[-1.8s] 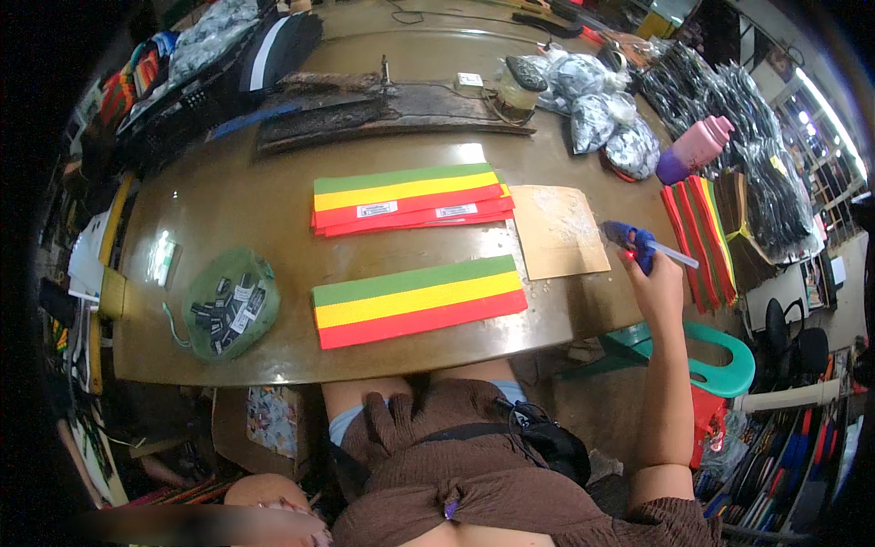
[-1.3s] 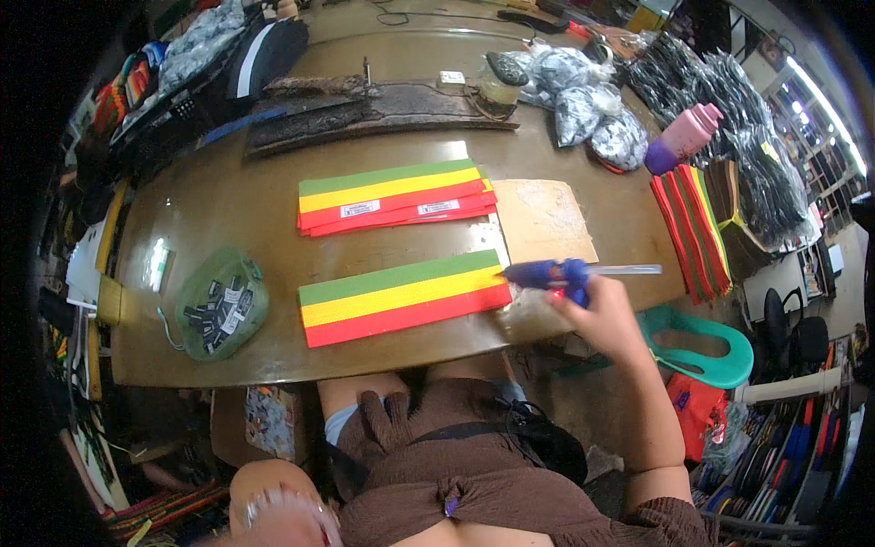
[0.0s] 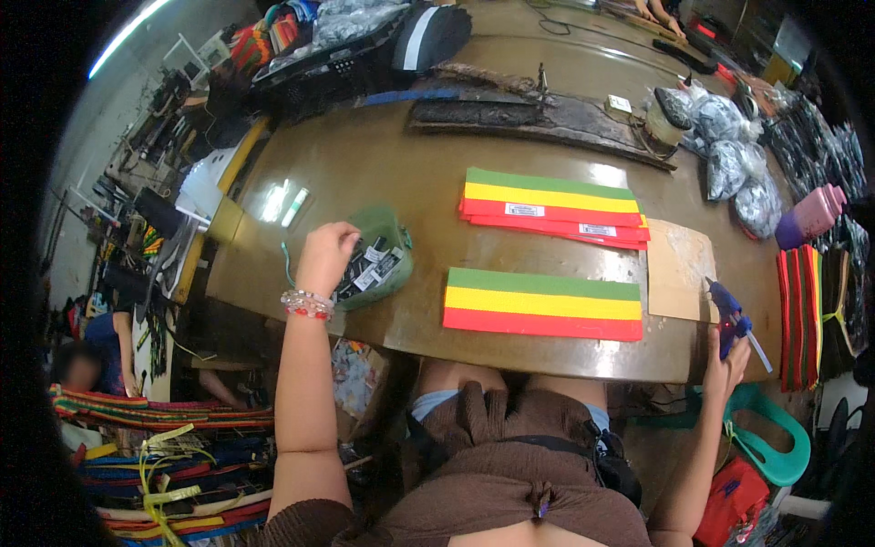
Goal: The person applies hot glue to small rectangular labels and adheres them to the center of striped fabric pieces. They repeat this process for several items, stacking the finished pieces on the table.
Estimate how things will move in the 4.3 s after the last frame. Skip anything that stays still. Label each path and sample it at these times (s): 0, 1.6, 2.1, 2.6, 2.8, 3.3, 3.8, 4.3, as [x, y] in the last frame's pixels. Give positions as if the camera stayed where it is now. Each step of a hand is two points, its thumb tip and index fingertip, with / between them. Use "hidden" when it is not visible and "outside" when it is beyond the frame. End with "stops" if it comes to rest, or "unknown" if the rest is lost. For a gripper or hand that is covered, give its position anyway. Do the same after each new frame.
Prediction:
small rectangular printed label: hidden [596, 339] [604, 336] [598, 319] [599, 315] [556, 300] [518, 298] [511, 290]
green plastic chair: [759, 431] [759, 431] [759, 431] [759, 431] [759, 431] [759, 431] [757, 435] [778, 479]
right hand: [718, 333]/[737, 329] [609, 338]/[609, 338] [616, 337]/[617, 335] [615, 322]/[617, 315] [612, 320]/[614, 312] [657, 357]/[659, 358] [726, 458]/[725, 459] [730, 360]/[721, 346]

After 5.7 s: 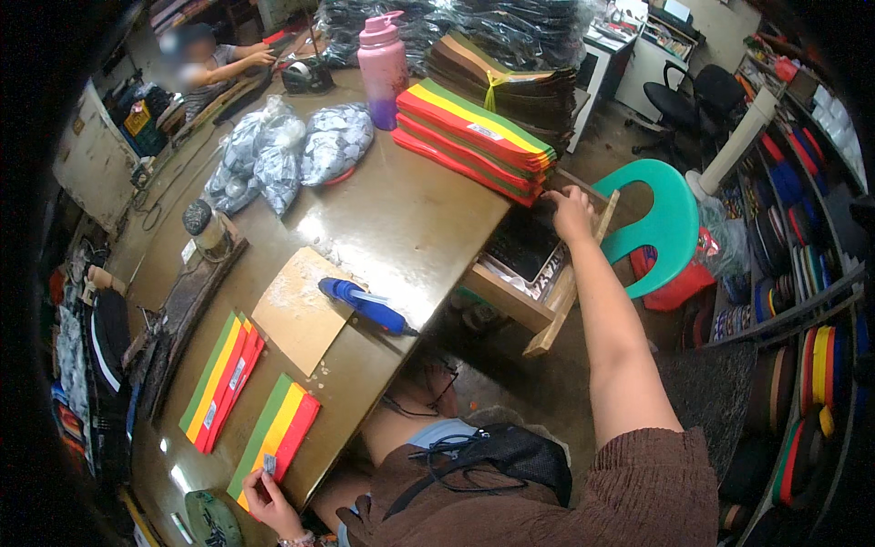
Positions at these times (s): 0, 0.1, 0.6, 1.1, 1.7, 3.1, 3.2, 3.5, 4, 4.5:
right hand: [561, 209]/[546, 197] [559, 209]/[545, 198] [559, 228]/[549, 219] [544, 244]/[527, 235] [545, 245]/[530, 243] [564, 225]/[559, 211] [564, 226]/[560, 212] [571, 227]/[567, 217] [570, 235]/[560, 225] [549, 274]/[536, 272]

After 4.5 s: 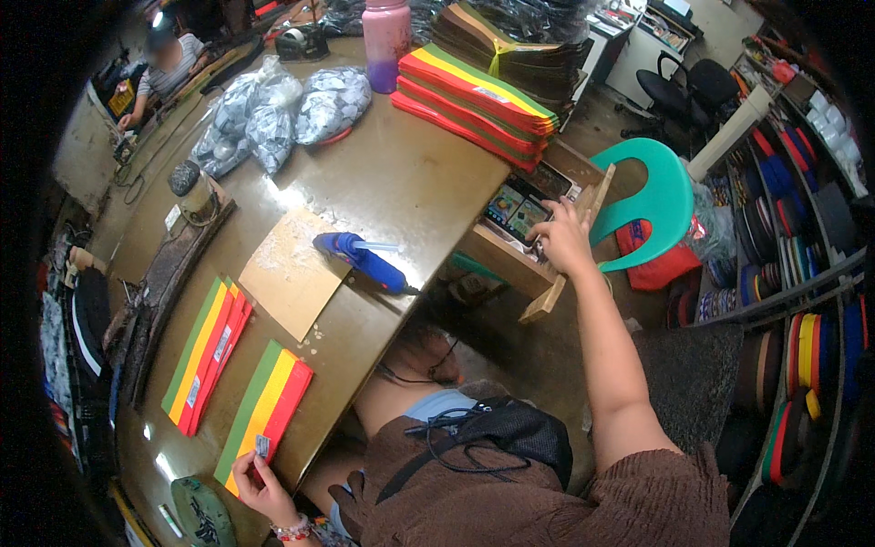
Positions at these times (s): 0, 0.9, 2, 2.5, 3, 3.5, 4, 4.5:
small rectangular printed label: [262, 446] [264, 446] [268, 446] [271, 446] [293, 449] [284, 469] [289, 459] [283, 454]
left hand: [256, 459]/[252, 454] [258, 459]/[255, 456] [262, 460]/[260, 456] [263, 458]/[261, 456] [286, 464]/[280, 460] [273, 484]/[270, 482] [280, 474]/[276, 472] [275, 471]/[271, 468]
right hand: [545, 242]/[532, 239] [553, 221]/[547, 216] [564, 221]/[555, 208] [573, 204]/[571, 190] [498, 245]/[493, 237] [574, 188]/[568, 183] [577, 203]/[569, 189] [577, 197]/[564, 182]

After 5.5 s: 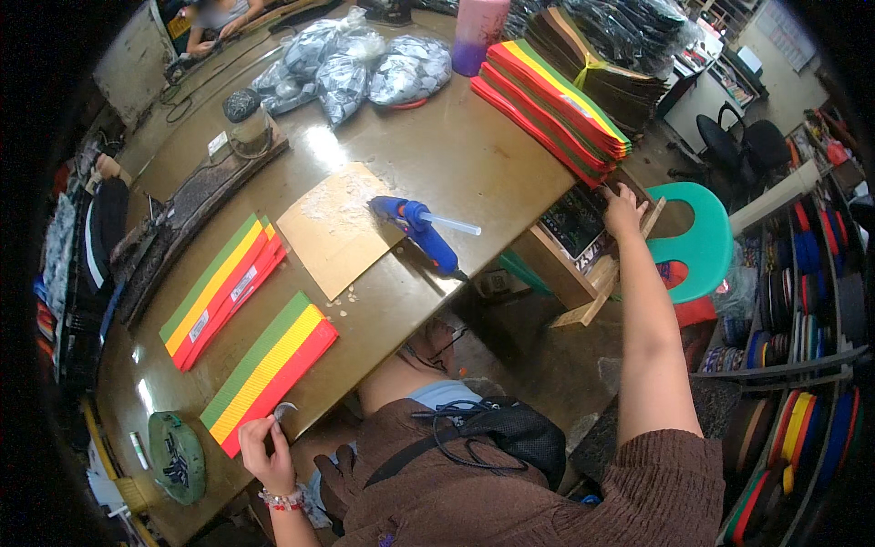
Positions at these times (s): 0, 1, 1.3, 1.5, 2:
small rectangular printed label: [283, 408] [292, 406] [298, 405] [301, 407] [296, 418]
wooden drawer: [581, 249] [588, 248] [577, 238] [548, 223] hidden
left hand: [272, 424]/[268, 421] [281, 421]/[278, 418] [288, 422]/[284, 418] [292, 424]/[286, 420] [286, 434]/[277, 426]
right hand: [615, 206]/[602, 190] [624, 268]/[620, 269] [620, 240]/[598, 260] [588, 204]/[568, 208] [425, 380]/[428, 312]

